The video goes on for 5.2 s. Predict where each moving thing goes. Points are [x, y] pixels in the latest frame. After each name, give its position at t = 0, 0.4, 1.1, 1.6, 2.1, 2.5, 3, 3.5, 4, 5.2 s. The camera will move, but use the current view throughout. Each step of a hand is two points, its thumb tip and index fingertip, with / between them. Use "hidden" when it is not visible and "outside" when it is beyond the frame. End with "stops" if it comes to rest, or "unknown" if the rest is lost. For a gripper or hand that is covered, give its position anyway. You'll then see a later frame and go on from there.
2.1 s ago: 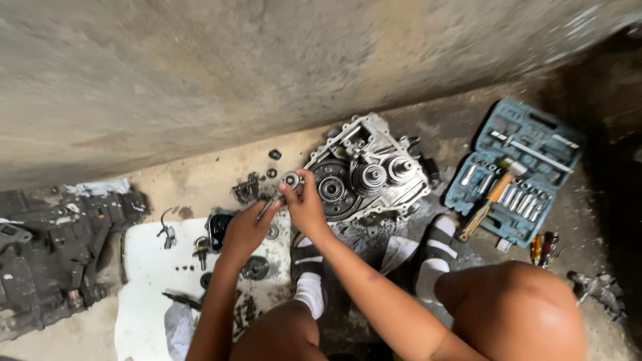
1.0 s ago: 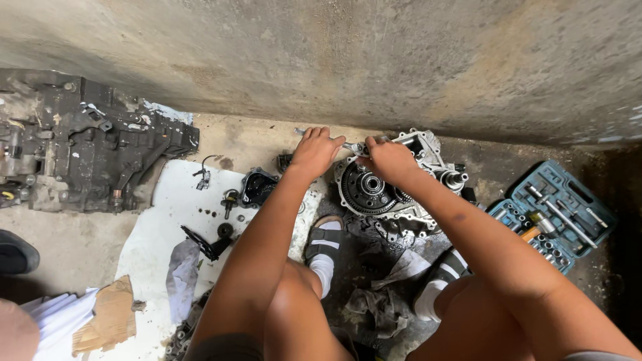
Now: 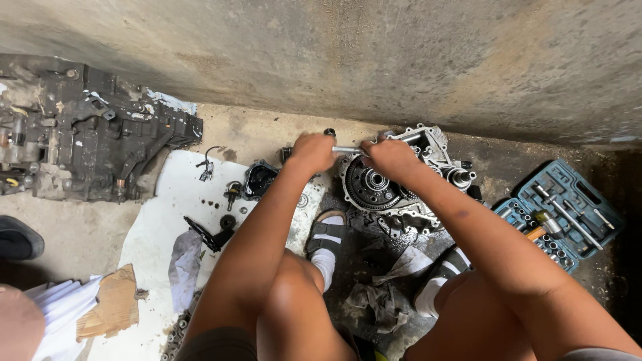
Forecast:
chrome ratchet wrench with socket extension: [341, 149] [345, 179] [346, 139] [350, 177] [350, 138] [340, 165] [374, 184] [417, 143] [381, 187] [375, 184]
left hand: [333, 156]/[329, 154] [345, 191]/[336, 193] [330, 138]/[335, 130] [351, 188]/[346, 190] [341, 139]/[342, 120] [344, 196]/[338, 185] [369, 162]/[368, 159] [379, 161]/[370, 165] [370, 163]/[367, 152] [362, 156]/[362, 155]
right hand: [362, 161]/[365, 149] [365, 165]/[368, 143] [358, 163]/[358, 163] [363, 167]/[363, 139] [366, 155]/[378, 143] [375, 156]/[357, 151] [375, 161]/[386, 120] [393, 149]/[393, 143] [371, 174]/[373, 172] [364, 169]/[369, 160]

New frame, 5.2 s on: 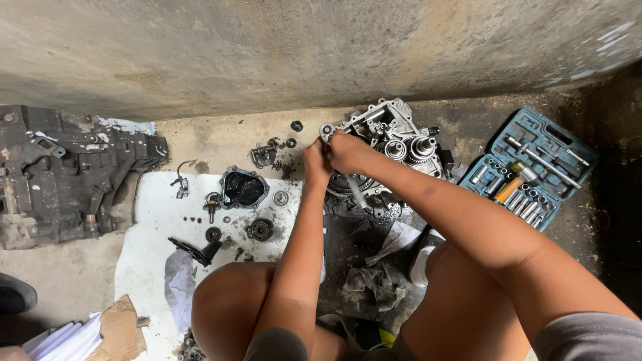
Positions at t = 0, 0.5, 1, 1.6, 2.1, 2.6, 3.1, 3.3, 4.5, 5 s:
chrome ratchet wrench with socket extension: [346, 168] [357, 124] [364, 117] [350, 108] [354, 112] [367, 119] [367, 172] [368, 174] [375, 156] [382, 155]
left hand: [328, 143]/[329, 142] [332, 148]/[331, 148] [335, 144]/[333, 142] [332, 142]/[330, 145] [335, 144]/[330, 144] [337, 150]/[334, 148] [330, 165]/[330, 166] [332, 164]/[332, 159] [334, 164]/[338, 148] [336, 163]/[337, 150]
right hand: [330, 156]/[334, 145] [347, 144]/[337, 124] [344, 139]/[332, 126] [344, 270]/[338, 231] [393, 301]/[396, 266] [376, 143]/[359, 109] [340, 158]/[345, 135] [345, 163]/[342, 146] [361, 150]/[338, 133] [365, 151]/[345, 127]

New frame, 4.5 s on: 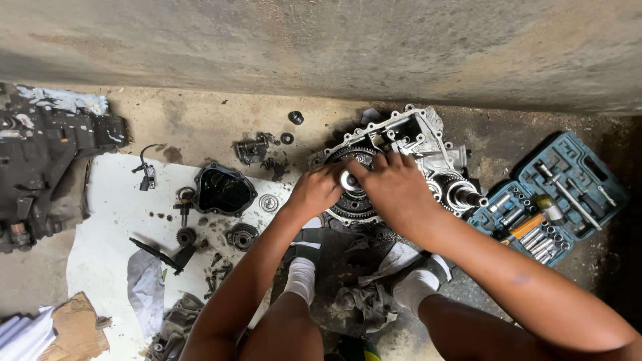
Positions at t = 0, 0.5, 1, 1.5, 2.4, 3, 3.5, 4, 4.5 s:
chrome ratchet wrench with socket extension: [396, 188] [404, 187] [385, 212] [388, 216] [402, 134] [594, 247] [546, 340] [568, 329] [574, 338]
left hand: [341, 182]/[349, 164] [343, 180]/[347, 164] [337, 182]/[345, 165] [335, 181]/[345, 164] [342, 177]/[341, 157] [329, 171]/[341, 158] [333, 157]/[322, 151] [334, 259]/[323, 248] [345, 265]/[340, 258]
right hand: [382, 184]/[355, 156] [387, 186]/[364, 149] [380, 199]/[358, 158] [380, 200]/[362, 163] [384, 168]/[353, 156] [533, 277]/[505, 222] [487, 351]/[491, 306] [514, 344]/[515, 271] [515, 346]/[509, 270]

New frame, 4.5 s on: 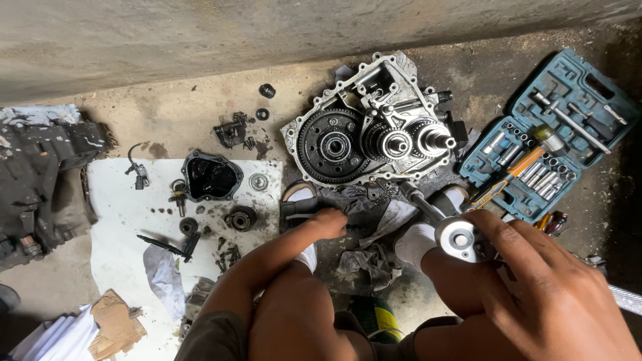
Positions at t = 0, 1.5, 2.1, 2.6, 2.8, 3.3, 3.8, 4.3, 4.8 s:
chrome ratchet wrench with socket extension: [547, 269] [530, 271] [544, 271] [548, 277] [551, 278] [539, 274] [539, 275] [539, 275] [546, 277]
left hand: [345, 230]/[340, 225] [345, 166]/[338, 129] [348, 166]/[335, 125] [346, 166]/[336, 126] [343, 169]/[337, 127] [324, 121]/[325, 102] [332, 117]/[334, 110] [336, 119]/[332, 110] [330, 121]/[332, 121]
right hand: [490, 284]/[480, 211] [454, 279]/[438, 238] [473, 269]/[476, 211] [487, 273]/[490, 216] [494, 268]/[491, 221] [483, 273]/[491, 220] [484, 276]/[489, 220] [494, 273]/[498, 224] [507, 266]/[502, 233]

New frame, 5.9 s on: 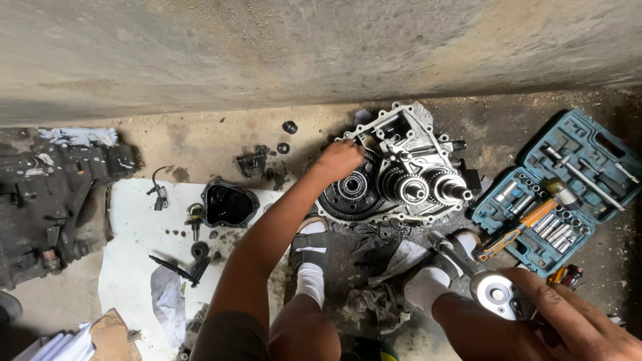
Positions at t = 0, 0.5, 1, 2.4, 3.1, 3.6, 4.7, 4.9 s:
chrome ratchet wrench with socket extension: [564, 331] [574, 331] [565, 328] [574, 330] [617, 326] [558, 309] [401, 221] [378, 246]
left hand: [350, 157]/[353, 151] [353, 159]/[357, 151] [352, 156]/[357, 147] [367, 200]/[360, 163] [401, 214]/[395, 166] [315, 181]/[291, 136] [368, 234]/[342, 218] [372, 233]/[346, 216]
right hand: [516, 313]/[509, 286] [524, 307]/[525, 265] [506, 314]/[508, 262] [504, 322]/[505, 298] [538, 304]/[552, 251] [451, 279]/[483, 226] [385, 208]/[402, 187] [373, 193]/[383, 201]

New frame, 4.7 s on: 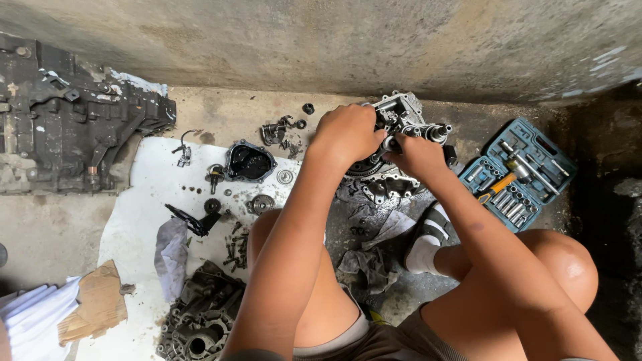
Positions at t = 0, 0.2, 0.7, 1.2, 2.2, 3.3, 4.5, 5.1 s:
chrome ratchet wrench with socket extension: [401, 152] [382, 174] [397, 157] [403, 161] [376, 178] [383, 178] [375, 185] [388, 182]
left hand: [384, 135]/[364, 129] [386, 135]/[366, 130] [379, 140]/[364, 135] [376, 143]/[357, 139] [380, 142]/[359, 136] [375, 158]/[373, 163] [382, 160]/[379, 162] [388, 154]/[387, 152]
right hand: [386, 158]/[399, 144] [378, 143]/[384, 155] [373, 169]/[378, 160] [382, 165]/[383, 144] [376, 142]/[383, 148] [368, 156]/[382, 152] [365, 155]/[385, 148] [381, 162]/[391, 140]

